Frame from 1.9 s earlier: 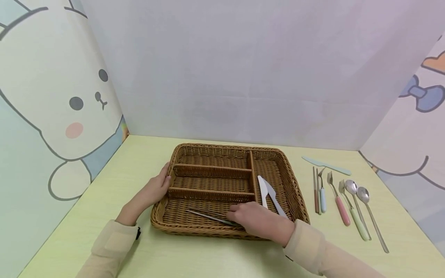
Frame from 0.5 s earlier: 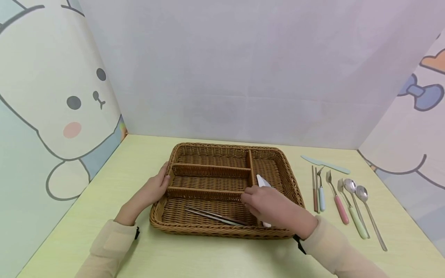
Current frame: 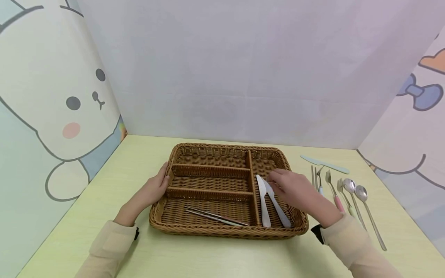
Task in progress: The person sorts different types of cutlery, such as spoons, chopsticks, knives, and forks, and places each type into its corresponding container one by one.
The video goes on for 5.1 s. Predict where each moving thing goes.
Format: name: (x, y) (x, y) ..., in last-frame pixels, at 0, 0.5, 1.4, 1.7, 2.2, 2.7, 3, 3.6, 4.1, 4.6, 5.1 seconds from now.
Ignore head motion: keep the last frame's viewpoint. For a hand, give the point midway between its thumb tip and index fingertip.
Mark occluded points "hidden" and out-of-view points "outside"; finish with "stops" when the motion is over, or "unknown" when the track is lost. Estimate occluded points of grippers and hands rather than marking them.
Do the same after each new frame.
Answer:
pink-handled metal chopstick: (313, 183) (313, 183) (313, 183) (312, 189) (311, 189) (309, 185) (308, 181) (306, 172) (291, 169) (271, 173) (249, 183)
right hand: (272, 188) (302, 180) (314, 195) (311, 197) (313, 199) (312, 198) (310, 196) (312, 188) (301, 189) (287, 195) (265, 203)

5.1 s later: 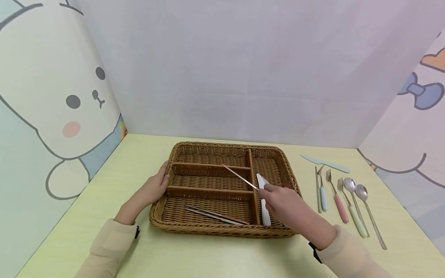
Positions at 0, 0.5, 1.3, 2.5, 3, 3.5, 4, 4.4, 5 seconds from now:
pink-handled metal chopstick: (249, 183) (229, 196) (218, 214) stops
right hand: (265, 202) (252, 210) (238, 216) (237, 218) (252, 205) (283, 189) (305, 188) (316, 194) (318, 200)

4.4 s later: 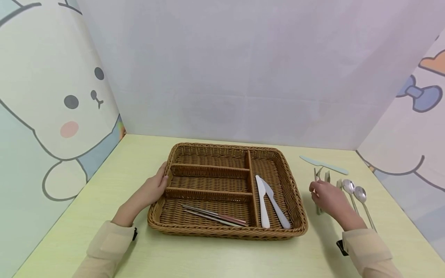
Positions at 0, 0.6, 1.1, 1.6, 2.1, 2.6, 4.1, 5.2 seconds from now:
green-handled metal chopstick: (317, 191) (316, 190) (317, 190) (316, 189) (314, 183) (308, 175) (237, 195) (211, 220)
right hand: (315, 196) (317, 202) (318, 202) (319, 201) (319, 196) (315, 190) (256, 214) (231, 224)

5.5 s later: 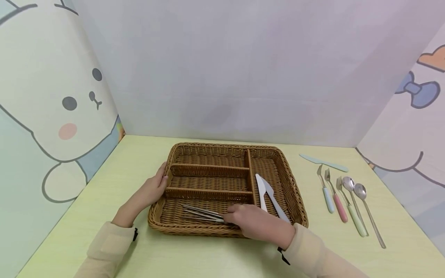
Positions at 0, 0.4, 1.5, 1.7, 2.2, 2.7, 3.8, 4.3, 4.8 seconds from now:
right hand: (232, 225) (231, 226) (251, 204) (264, 195) (294, 183) (314, 184) (326, 196) (327, 198) (327, 192)

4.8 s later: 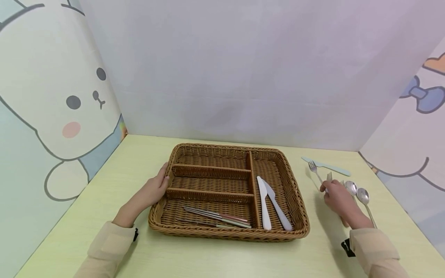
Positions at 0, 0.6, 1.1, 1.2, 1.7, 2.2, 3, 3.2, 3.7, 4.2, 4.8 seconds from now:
blue-handled fork: (324, 185) (308, 173) (278, 166) (273, 166) (246, 170) (233, 181) (222, 188) stops
right hand: (329, 196) (316, 184) (289, 178) (283, 177) (257, 181) (239, 189) (229, 196) (230, 196) (232, 196) (238, 183) (271, 171)

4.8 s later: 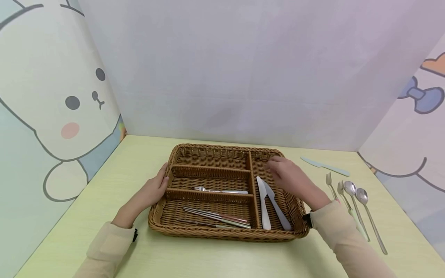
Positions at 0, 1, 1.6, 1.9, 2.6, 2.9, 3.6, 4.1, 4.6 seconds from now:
pink-handled fork: (336, 197) (336, 197) (338, 200) (337, 199) (337, 196) (331, 190) (313, 178) (300, 170) (275, 165)
right hand: (270, 171) (331, 193) (340, 200) (339, 203) (338, 202) (332, 197) (317, 186) (304, 178) (279, 171)

